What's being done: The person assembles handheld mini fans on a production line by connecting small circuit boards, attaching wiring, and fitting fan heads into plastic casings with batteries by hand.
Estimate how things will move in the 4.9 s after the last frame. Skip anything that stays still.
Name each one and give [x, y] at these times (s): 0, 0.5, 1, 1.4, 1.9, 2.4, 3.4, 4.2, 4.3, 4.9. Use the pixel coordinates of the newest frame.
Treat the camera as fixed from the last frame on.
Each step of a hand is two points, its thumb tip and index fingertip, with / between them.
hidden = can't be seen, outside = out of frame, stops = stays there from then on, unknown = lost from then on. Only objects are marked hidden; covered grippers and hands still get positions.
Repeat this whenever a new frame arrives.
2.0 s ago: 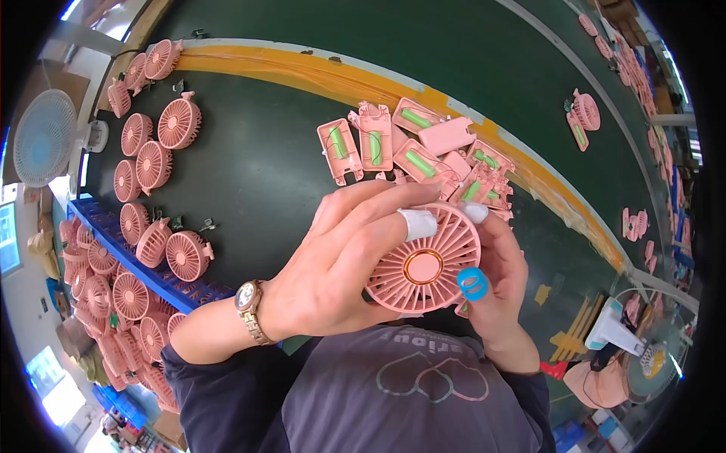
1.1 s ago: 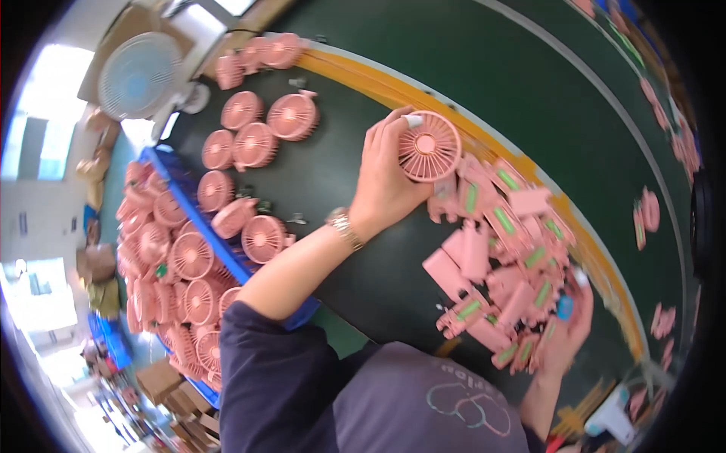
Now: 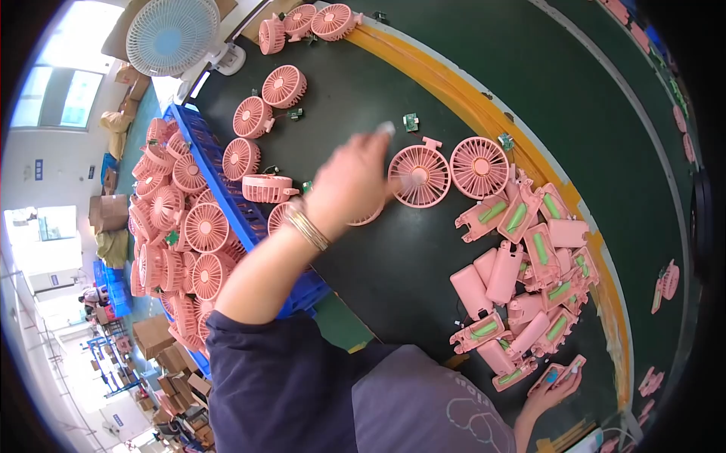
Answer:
pink round fan head: [332, 22] [332, 22] [332, 22] [399, 70] [458, 115] stops
pink round fan head: [301, 20] [301, 20] [301, 17] [354, 58] [399, 106] stops
pink round fan head: [271, 34] [264, 41] [263, 47] [311, 76] [346, 132] stops
pink round fan head: [284, 86] [284, 86] [284, 86] [292, 93] [300, 100] [307, 106] [321, 94] stops
pink round fan head: [253, 117] [253, 117] [253, 117] [253, 117] [253, 117] [274, 134] [295, 143] stops
pink round fan head: [268, 188] [268, 188] [268, 188] [268, 188] [268, 188] [268, 188] [277, 209] [280, 202] stops
pink round fan head: [284, 220] [284, 220] [284, 220] [284, 220] [284, 220] [284, 220] [284, 220] [284, 220] [284, 220] [372, 273]
pink casing with green battery: [569, 371] [572, 370] [575, 369] [578, 369] [574, 371] [573, 370] [572, 384] [581, 375] [577, 385] [574, 384]
left hand: [408, 169]/[377, 120] [316, 41]/[283, 16] [305, 12]/[287, 13] [349, 61]/[343, 48] [350, 92]/[341, 69] [290, 118]/[281, 110] [284, 215]/[287, 178] [377, 288]/[377, 270] [361, 258]/[359, 238] [436, 293]/[438, 278]
right hand: [554, 373]/[578, 366] [556, 374]/[579, 370] [555, 369]/[578, 368] [557, 365]/[578, 365] [558, 375]/[579, 368] [555, 385]/[573, 375] [571, 390]/[577, 383] [602, 378]/[602, 366] [599, 383]/[597, 375] [599, 382]/[591, 380]

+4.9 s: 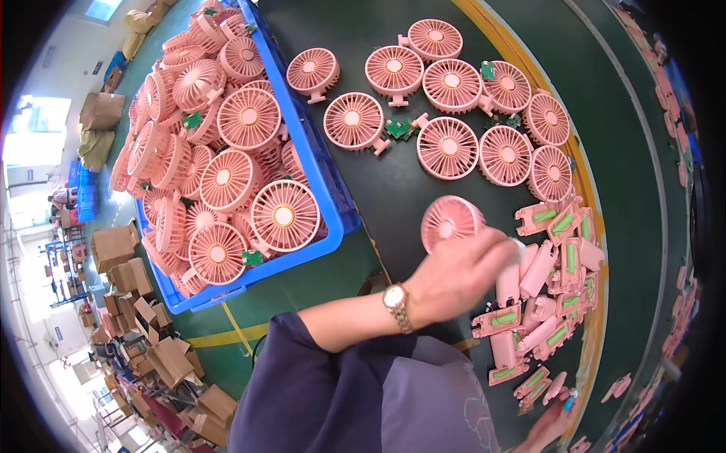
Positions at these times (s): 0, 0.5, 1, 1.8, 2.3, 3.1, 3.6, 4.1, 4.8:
pink round fan head: [312, 71] [312, 71] [312, 71] [312, 71] [312, 71] [297, 50] [479, 227] [479, 238] [479, 238]
pink round fan head: [451, 225] [523, 326] [521, 336] [487, 326] [520, 291] [629, 366] stops
pink casing with green battery: [558, 394] [548, 406] [548, 402] [534, 418] [556, 404] [636, 325] stops
left hand: [501, 266]/[514, 250] [554, 379]/[572, 359] [551, 386]/[565, 373] [532, 403]/[552, 402] [547, 352]/[560, 343] [344, 50]/[325, 27] [498, 250]/[499, 216] [472, 312]/[493, 297] [469, 302]/[485, 288]
right hand: [572, 401]/[565, 398] [575, 395]/[571, 389] [567, 396]/[564, 394] [539, 403]/[546, 401] [576, 388]/[573, 394] [602, 352]/[612, 344] [513, 400]/[535, 394] [518, 398]/[540, 392] [527, 404]/[547, 403]

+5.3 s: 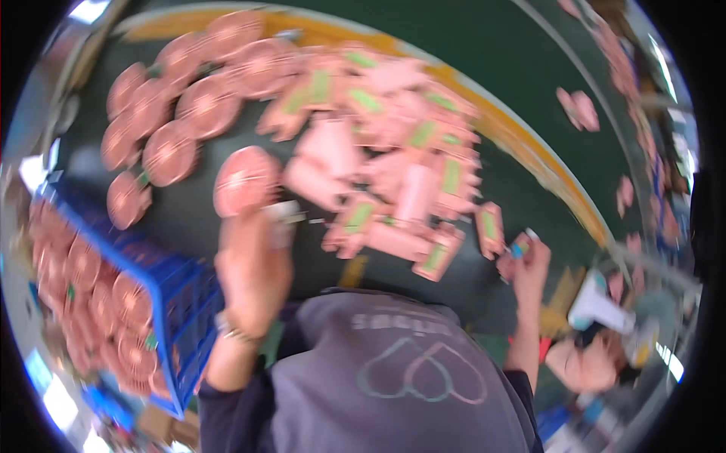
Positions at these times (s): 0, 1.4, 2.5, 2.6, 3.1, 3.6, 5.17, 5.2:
pink round fan head: [247, 183] [447, 257] [436, 233] [435, 233] [419, 223] [429, 237] [548, 89] [548, 89]
pink casing with green battery: [509, 260] [507, 308] [520, 302] [518, 308] [517, 324] [500, 326] [558, 142] [558, 142]
left hand: [275, 228]/[273, 213] [477, 302]/[491, 283] [496, 285]/[508, 268] [500, 283]/[514, 269] [495, 305]/[512, 286] [493, 310]/[516, 301] [277, 108]/[247, 54] [276, 106]/[247, 53]
right hand: [522, 253]/[531, 237] [510, 301]/[504, 291] [521, 297]/[519, 292] [522, 300]/[516, 294] [538, 303]/[519, 300] [531, 295]/[514, 305] [514, 250]/[524, 234] [514, 250]/[523, 235]

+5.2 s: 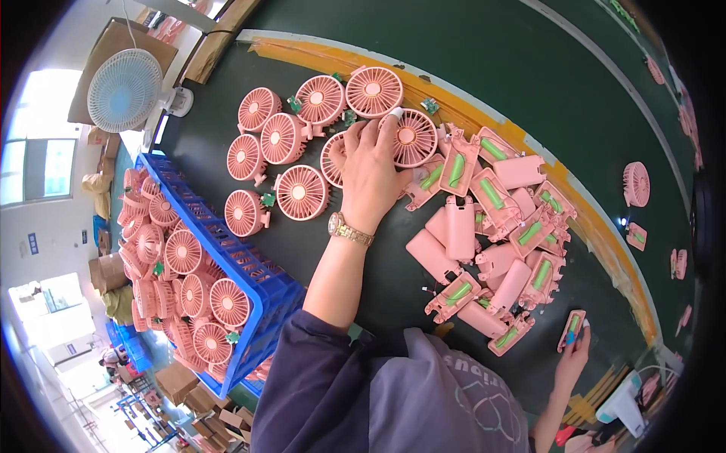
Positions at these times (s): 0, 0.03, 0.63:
pink round fan head: [408, 138] [406, 138] [561, 290]
left hand: [412, 175]/[393, 119] [412, 174]/[394, 119] [517, 307]/[546, 251]
right hand: [571, 338]/[584, 325] [571, 337]/[583, 325] [564, 348]/[561, 344]

